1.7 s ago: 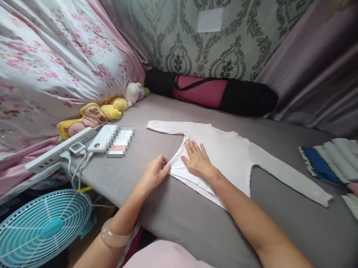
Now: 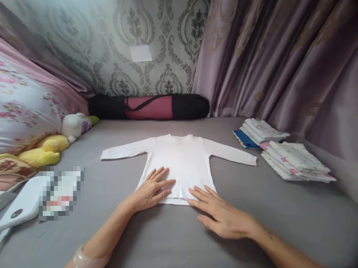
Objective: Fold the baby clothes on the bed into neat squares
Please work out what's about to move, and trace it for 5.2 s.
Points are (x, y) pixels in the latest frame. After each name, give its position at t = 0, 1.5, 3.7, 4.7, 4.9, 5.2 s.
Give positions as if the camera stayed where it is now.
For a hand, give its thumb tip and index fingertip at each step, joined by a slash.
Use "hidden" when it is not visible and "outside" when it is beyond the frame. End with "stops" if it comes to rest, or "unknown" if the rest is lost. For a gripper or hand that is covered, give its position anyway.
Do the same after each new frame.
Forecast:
left hand: (169, 193)/(176, 182) (183, 154)/(186, 151) (166, 133)/(169, 139) (167, 144)/(170, 142) (172, 145)/(176, 140) (173, 147)/(174, 141)
right hand: (201, 220)/(187, 203) (247, 154)/(246, 155) (171, 136)/(169, 137) (172, 148)/(173, 142) (176, 147)/(176, 140) (176, 148)/(180, 140)

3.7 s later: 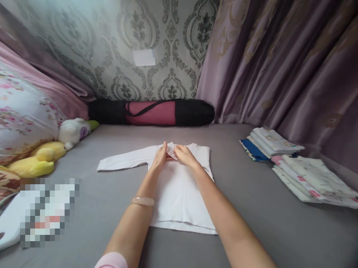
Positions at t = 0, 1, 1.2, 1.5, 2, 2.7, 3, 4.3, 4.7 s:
left hand: (168, 143)/(171, 148) (169, 154)/(172, 152) (174, 155)/(178, 149) (176, 158)/(177, 151) (176, 157)/(175, 150) (176, 156)/(169, 149) (177, 156)/(170, 149) (107, 155)/(103, 155) (109, 129)/(107, 130)
right hand: (174, 146)/(172, 148) (174, 160)/(175, 152) (178, 157)/(179, 149) (178, 159)/(183, 150) (192, 157)/(201, 150) (200, 158)/(208, 150) (199, 156)/(206, 148) (155, 152)/(155, 149) (151, 154)/(156, 146)

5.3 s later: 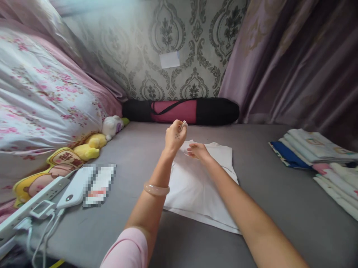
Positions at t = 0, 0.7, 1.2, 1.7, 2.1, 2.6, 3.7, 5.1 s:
left hand: (186, 126)/(185, 128) (176, 148)/(179, 141) (181, 152)/(182, 146) (179, 149)/(183, 142) (187, 148)/(187, 141) (191, 151)/(189, 146) (193, 154)/(184, 145) (192, 162)/(188, 149)
right hand: (191, 147)/(187, 147) (214, 153)/(212, 147) (221, 152)/(222, 147) (222, 151)/(219, 147) (186, 158)/(185, 146) (192, 157)/(195, 147) (214, 160)/(222, 152) (217, 169)/(214, 157)

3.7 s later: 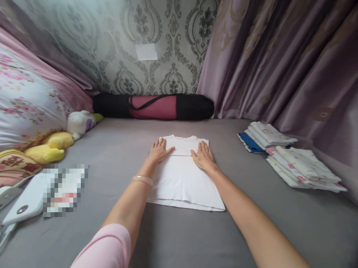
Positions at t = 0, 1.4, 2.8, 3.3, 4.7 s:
white long-sleeved baby shirt: (183, 170) (183, 170) (181, 178) (182, 175) (184, 144)
left hand: (173, 147)/(165, 139) (173, 154)/(169, 142) (136, 205)/(144, 198) (133, 201)/(141, 198) (154, 131)/(154, 127)
right hand: (193, 151)/(201, 143) (195, 159)/(193, 149) (226, 216)/(215, 206) (230, 209)/(218, 205) (216, 136)/(216, 134)

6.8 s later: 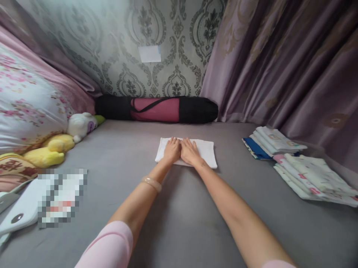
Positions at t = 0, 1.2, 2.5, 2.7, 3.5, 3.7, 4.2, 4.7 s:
left hand: (177, 146)/(178, 141) (178, 147)/(168, 141) (164, 157)/(162, 150) (165, 160)/(165, 152) (166, 161)/(169, 155) (166, 161)/(169, 155) (165, 160)/(168, 154) (161, 156)/(163, 150)
right hand: (184, 148)/(183, 141) (204, 147)/(209, 142) (208, 150)/(211, 143) (198, 148)/(201, 141) (185, 148)/(188, 142) (186, 149)/(189, 143) (174, 148)/(176, 141) (166, 145)/(168, 139)

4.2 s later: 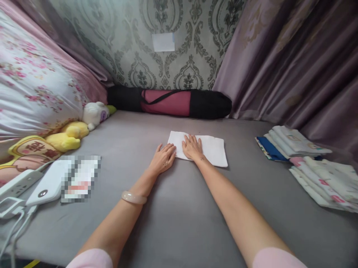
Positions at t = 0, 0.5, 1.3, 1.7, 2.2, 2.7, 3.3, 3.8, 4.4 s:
white long-sleeved baby shirt: (197, 149) (197, 149) (197, 149) (197, 149) (197, 149) (197, 149) (196, 150) (199, 151) (205, 170)
left hand: (174, 153)/(177, 148) (170, 149)/(172, 143) (159, 142)/(161, 139) (164, 145)/(165, 140) (173, 154)/(175, 148) (173, 154)/(174, 148) (168, 148)/(165, 152) (172, 150)/(168, 152) (172, 164)/(172, 159)
right hand: (183, 142)/(185, 136) (175, 139)/(177, 133) (165, 144)/(168, 136) (172, 146)/(178, 137) (200, 148)/(205, 140) (212, 145)/(215, 139) (220, 153)/(221, 156) (214, 153)/(220, 156) (225, 173)/(227, 175)

